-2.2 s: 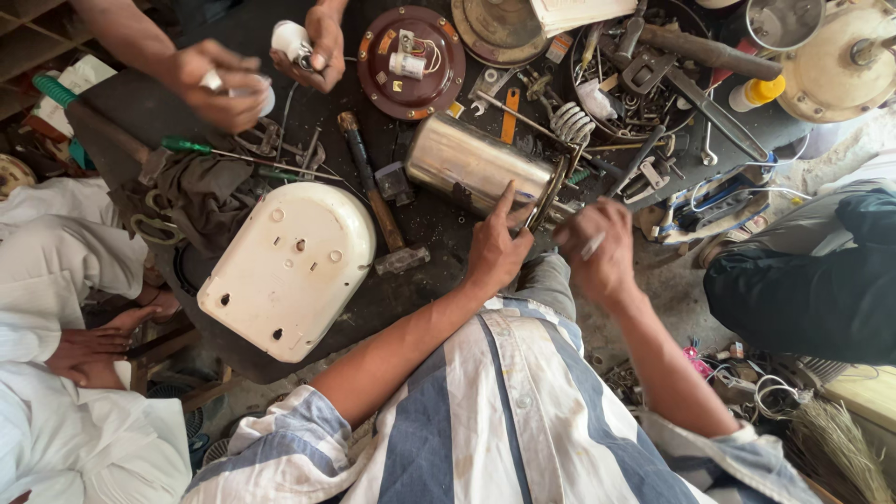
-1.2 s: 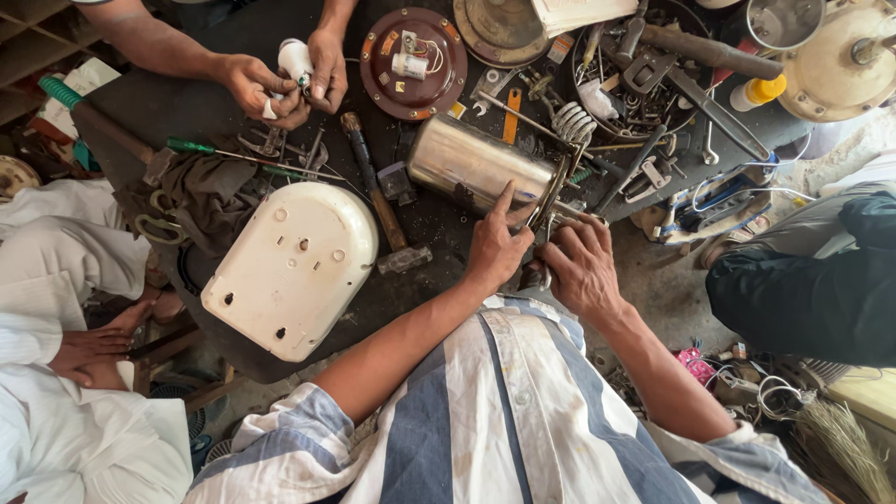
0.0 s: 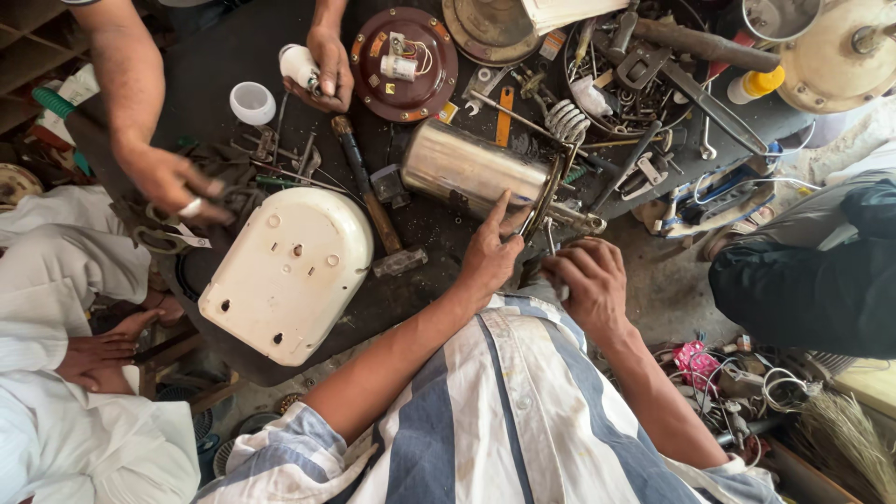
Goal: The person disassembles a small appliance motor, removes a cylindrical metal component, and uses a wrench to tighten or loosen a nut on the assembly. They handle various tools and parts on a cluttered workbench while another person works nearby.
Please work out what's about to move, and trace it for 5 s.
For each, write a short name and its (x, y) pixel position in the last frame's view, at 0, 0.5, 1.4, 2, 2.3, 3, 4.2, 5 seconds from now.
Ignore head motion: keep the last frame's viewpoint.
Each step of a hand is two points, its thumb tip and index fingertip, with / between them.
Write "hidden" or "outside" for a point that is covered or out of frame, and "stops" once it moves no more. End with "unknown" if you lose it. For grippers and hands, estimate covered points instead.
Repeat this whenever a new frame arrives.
small steel spanner: (550, 241) (544, 241) (592, 243) (583, 193) (611, 211) (586, 182) (603, 190) (585, 236)
right hand: (543, 270)/(547, 261) (530, 270)/(536, 262) (572, 234)/(571, 234) (589, 186)/(576, 203) (592, 211)/(581, 215) (585, 184)/(575, 199) (586, 192)/(581, 197) (569, 225)/(563, 227)

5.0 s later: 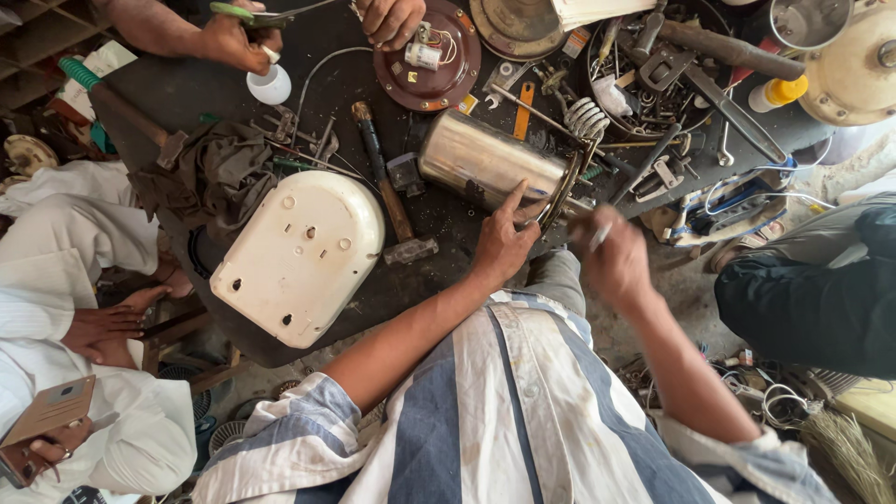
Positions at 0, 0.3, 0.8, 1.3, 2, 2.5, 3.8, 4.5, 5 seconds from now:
small steel spanner: (598, 235) (591, 188) (558, 236) (596, 172) (555, 236) (591, 175) (601, 234) (612, 228) (559, 225)
right hand: (583, 224)/(576, 225) (611, 171)/(600, 186) (548, 270)/(551, 260) (601, 168)/(592, 185) (545, 263)/(547, 253) (592, 158)/(596, 181) (589, 226)/(578, 217) (592, 219)/(584, 214) (551, 257)/(555, 249)

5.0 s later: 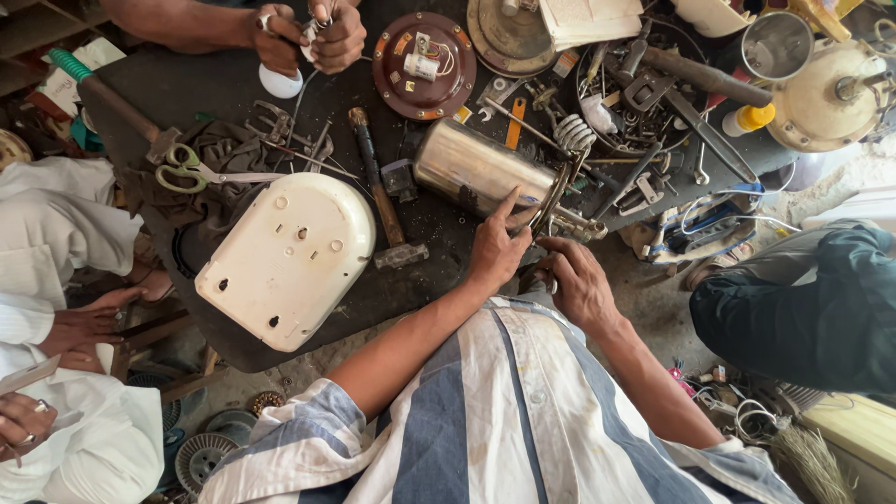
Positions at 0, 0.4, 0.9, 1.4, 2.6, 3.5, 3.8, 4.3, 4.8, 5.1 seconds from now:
small steel spanner: (546, 238) (546, 236) (597, 225) (596, 212) (554, 241) (560, 238) (575, 213) (576, 213) (584, 191) (581, 191)
right hand: (538, 270)/(542, 261) (549, 281)/(536, 265) (581, 219)/(618, 191) (589, 203)/(601, 201) (544, 281)/(556, 271) (562, 267)/(569, 264) (573, 248)/(572, 235) (576, 246)/(594, 242) (581, 200)/(586, 201) (586, 205)/(585, 192)

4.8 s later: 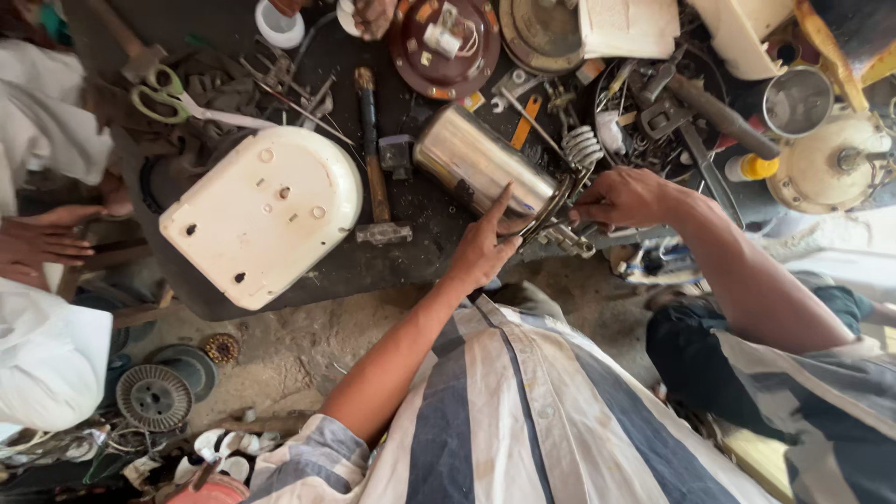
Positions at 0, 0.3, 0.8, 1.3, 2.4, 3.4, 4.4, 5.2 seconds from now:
small steel spanner: (577, 207) (574, 207) (561, 213) (568, 206) (564, 195) (559, 198) (566, 194) (562, 212)
left hand: (518, 243)/(503, 182) (512, 227)/(500, 172) (515, 220)/(505, 167) (521, 219)/(508, 166) (513, 233)/(503, 174) (517, 216)/(508, 166) (515, 230)/(505, 173) (522, 194)/(507, 178)
right hand: (572, 216)/(577, 217) (576, 223)/(578, 209) (570, 235)/(576, 230) (567, 228)/(568, 214) (584, 213)/(578, 201) (580, 220)/(584, 206) (556, 225)/(569, 204) (572, 226)/(570, 209)

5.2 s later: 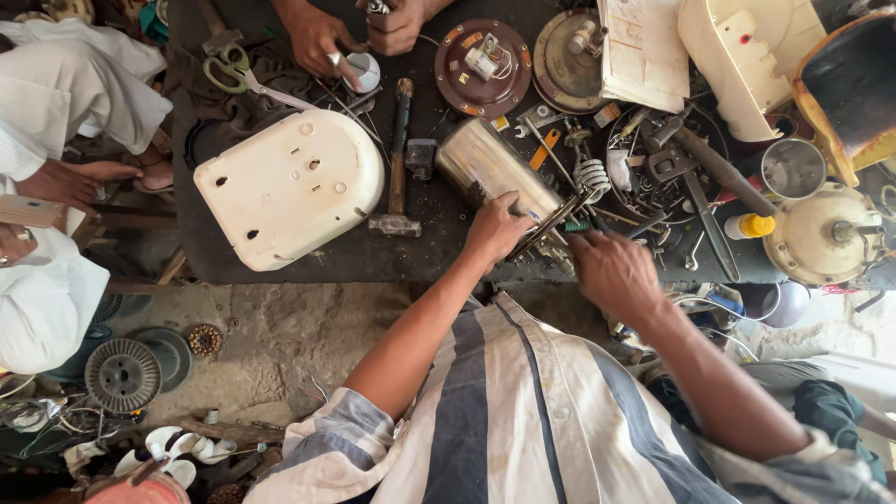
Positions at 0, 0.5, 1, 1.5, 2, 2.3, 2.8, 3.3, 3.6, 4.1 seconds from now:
small steel spanner: (563, 235) (532, 212) (533, 225) (531, 227) (531, 233) (531, 235) hidden hidden hidden (488, 226)
left hand: (528, 219)/(517, 206) (545, 226)/(531, 192) (542, 242)/(542, 199) (547, 252)/(537, 201) (549, 253)/(538, 200) (549, 250)/(535, 193) (535, 253)/(544, 215) (534, 259)/(553, 242) (529, 246)/(549, 229) (472, 227)/(483, 200)
right hand: (571, 248)/(571, 234) (566, 270)/(552, 248) (576, 232)/(565, 237) (573, 233)/(559, 230) (590, 254)/(588, 241) (593, 247)/(589, 236) (581, 256)/(580, 239) (586, 255)/(580, 241) (573, 252)/(576, 244) (653, 234)/(652, 232)

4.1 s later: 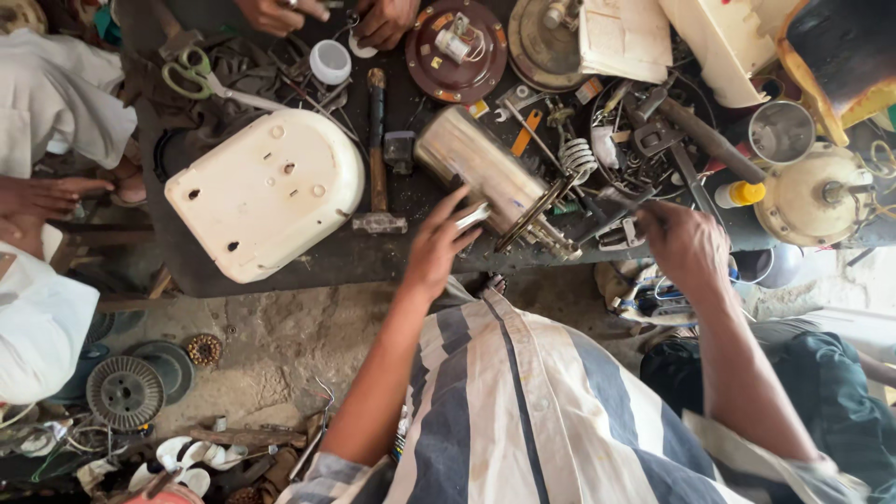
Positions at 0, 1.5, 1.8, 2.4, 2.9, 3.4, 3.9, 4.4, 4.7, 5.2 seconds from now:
small steel spanner: (472, 217) (418, 205) (431, 199) stops
left hand: (455, 219)/(466, 190) (450, 212)/(420, 169) (452, 223)/(392, 186) (523, 280)/(483, 212) (551, 193)/(555, 131) (545, 196)/(552, 134) (541, 205)/(549, 146) (544, 210)/(558, 150) (546, 210)/(564, 150) (522, 217)/(545, 155)
right hand: (641, 212)/(640, 209) (673, 295)/(672, 282) (648, 276)/(646, 262) (525, 286)/(523, 269) (559, 202)/(563, 190) (558, 191)/(560, 189) (543, 221)/(548, 231) (547, 225)/(557, 214) (556, 199)/(563, 203) (555, 199)/(546, 217)

